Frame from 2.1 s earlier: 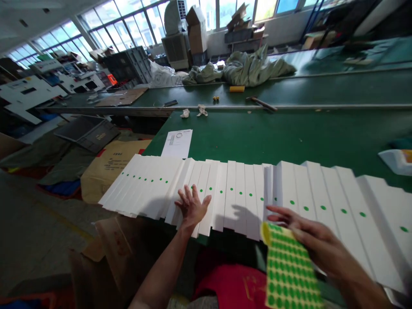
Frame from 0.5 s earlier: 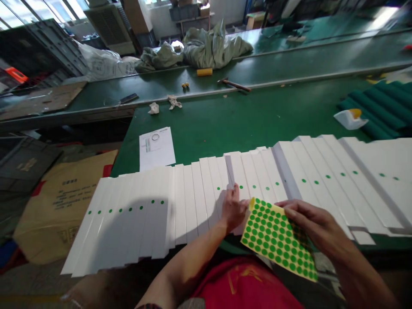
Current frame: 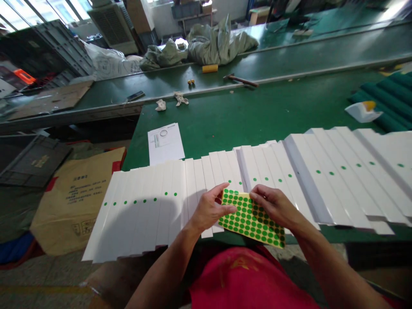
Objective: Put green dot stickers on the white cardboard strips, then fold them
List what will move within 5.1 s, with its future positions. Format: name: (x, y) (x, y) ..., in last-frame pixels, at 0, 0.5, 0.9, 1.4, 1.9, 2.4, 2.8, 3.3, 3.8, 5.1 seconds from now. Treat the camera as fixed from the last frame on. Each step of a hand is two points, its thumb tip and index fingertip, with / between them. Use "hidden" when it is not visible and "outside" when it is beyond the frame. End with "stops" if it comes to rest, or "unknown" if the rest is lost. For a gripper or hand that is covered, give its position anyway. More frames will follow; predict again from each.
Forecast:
yellow sheet of green dot stickers: (251, 218) (230, 219) (231, 220) (231, 224) (241, 230) (242, 227) (239, 226) (234, 224) stops
left hand: (236, 207)/(229, 185) (215, 200)/(216, 185) (216, 195)/(220, 195) (217, 197)/(219, 201) (220, 183)/(221, 184) (222, 182)/(222, 188) (221, 199)/(225, 200) (219, 199)/(221, 198) (216, 198)/(220, 196) (210, 187)/(209, 183)
right hand: (250, 194)/(255, 206) (222, 197)/(224, 204) (222, 195)/(225, 206) (222, 199)/(229, 210) (234, 205)/(239, 215) (236, 202)/(238, 212) (232, 200)/(236, 210) (229, 199)/(233, 208) stops

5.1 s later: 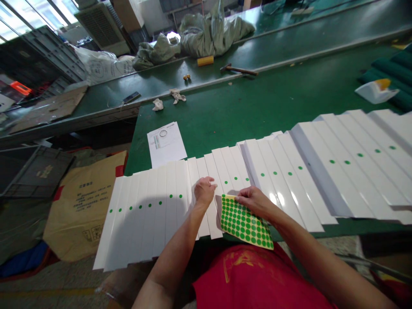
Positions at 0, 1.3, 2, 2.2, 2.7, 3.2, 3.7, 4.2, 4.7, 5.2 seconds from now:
yellow sheet of green dot stickers: (244, 222) (238, 223) (241, 226) (241, 226) (225, 237) (186, 251) (197, 242) (247, 226) (240, 227) (241, 214)
bunch of white cardboard strips: (165, 204) (165, 204) (165, 204) (165, 204) (165, 204) (166, 204) (177, 203) (232, 186) stops
left hand: (215, 186)/(214, 181) (212, 195)/(214, 194) (205, 189)/(207, 188) (205, 189)/(204, 185) (172, 195)/(170, 191) (152, 215)/(147, 214) (172, 216)/(164, 214) (218, 202)/(214, 194) (215, 198)/(216, 193) (217, 207)/(208, 186)
right hand: (236, 199)/(240, 207) (230, 201)/(233, 208) (232, 204)/(236, 211) (232, 204)/(236, 211) (215, 212)/(220, 220) (179, 231)/(188, 235) (197, 221)/(204, 225) (251, 204)/(254, 214) (239, 205)/(243, 212) (245, 190)/(241, 191)

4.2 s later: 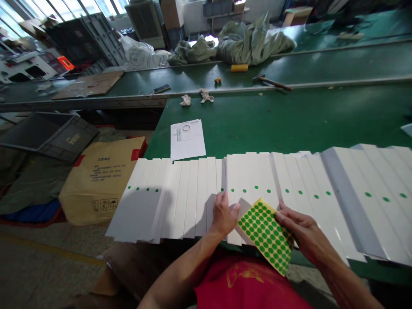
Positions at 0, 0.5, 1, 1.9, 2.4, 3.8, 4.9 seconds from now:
yellow sheet of green dot stickers: (266, 235) (263, 233) (266, 221) (240, 180) (256, 197) (251, 195) (250, 195)
left hand: (234, 205)/(231, 196) (232, 200)/(233, 196) (243, 208)/(233, 186) (223, 184)/(211, 156) (241, 200)/(243, 198) (234, 199)/(233, 200) (234, 198)/(234, 197)
right hand: (275, 214)/(274, 226) (267, 211)/(267, 220) (276, 198)/(267, 199) (273, 190)/(264, 174) (275, 219)/(273, 202) (270, 206)/(274, 213) (272, 223)/(265, 213)

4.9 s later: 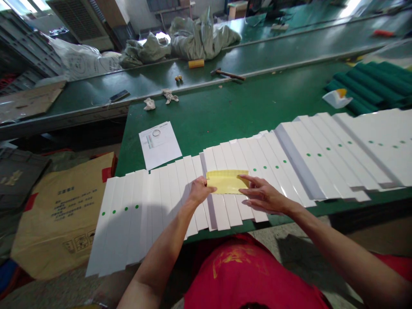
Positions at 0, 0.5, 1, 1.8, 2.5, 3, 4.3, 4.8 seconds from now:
yellow sheet of green dot stickers: (227, 182) (226, 180) (223, 179) (234, 180) (232, 184) (228, 187) (215, 200) (207, 210)
left hand: (214, 189)/(214, 188) (213, 187)/(213, 186) (213, 185)/(211, 182) (222, 182)/(221, 184) (225, 182)/(225, 186) (222, 186)/(222, 188) (216, 192)/(216, 194) (211, 186)/(217, 187)
right hand: (249, 201)/(241, 194) (245, 198)/(237, 189) (247, 188)/(240, 186) (244, 179)/(247, 183) (235, 181)/(239, 185) (232, 185)/(231, 185) (222, 186)/(222, 189) (214, 189)/(221, 196)

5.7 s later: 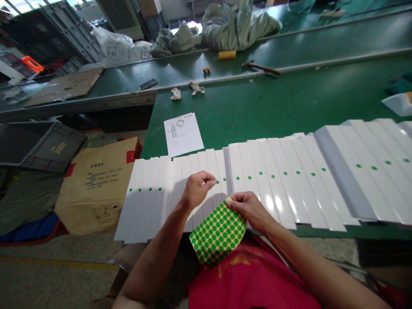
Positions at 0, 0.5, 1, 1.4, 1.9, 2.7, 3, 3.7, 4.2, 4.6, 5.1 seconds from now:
yellow sheet of green dot stickers: (218, 233) (218, 236) (223, 225) (221, 221) (218, 219) (216, 215) (215, 214) (207, 220) (207, 220) (209, 217) (206, 221)
green dot sticker: hidden hidden hidden hidden (221, 193) (206, 183) stops
left hand: (215, 181)/(215, 182) (214, 183)/(215, 183) (214, 180)/(212, 172) (228, 196)/(230, 195) (218, 190)/(219, 191) (205, 183)/(204, 183) (214, 197)/(217, 195) (197, 188)/(199, 187) (193, 185)/(195, 182) (208, 201)/(211, 201) (202, 200)/(205, 203)
right hand: (225, 202)/(231, 209) (226, 208)/(231, 215) (232, 201)/(238, 209) (229, 197)/(236, 205) (226, 195)/(230, 202) (224, 193)/(228, 201) (222, 192)/(224, 200) (214, 196)/(218, 204) (214, 197)/(218, 204) (216, 195)/(219, 203) (211, 196)/(214, 203)

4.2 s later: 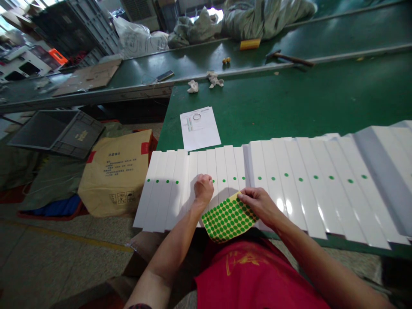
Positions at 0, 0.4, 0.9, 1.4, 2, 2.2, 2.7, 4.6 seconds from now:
yellow sheet of green dot stickers: (229, 218) (230, 216) (227, 219) (224, 219) (224, 216) (222, 215) (219, 216) (176, 232)
green dot sticker: hidden hidden hidden hidden hidden (215, 200) (206, 193) (187, 183)
left hand: (210, 181)/(212, 178) (229, 199)/(231, 199) (222, 198)/(225, 201) (199, 183)/(201, 184) (218, 203)/(219, 200) (216, 202)/(217, 199) (205, 193)/(206, 193) (149, 189)/(142, 193)
right hand: (237, 195)/(241, 204) (239, 194)/(241, 202) (234, 194)/(235, 201) (232, 194)/(235, 203) (230, 193)/(234, 201) (228, 193)/(233, 201) (224, 192)/(228, 199) (185, 207)/(190, 210)

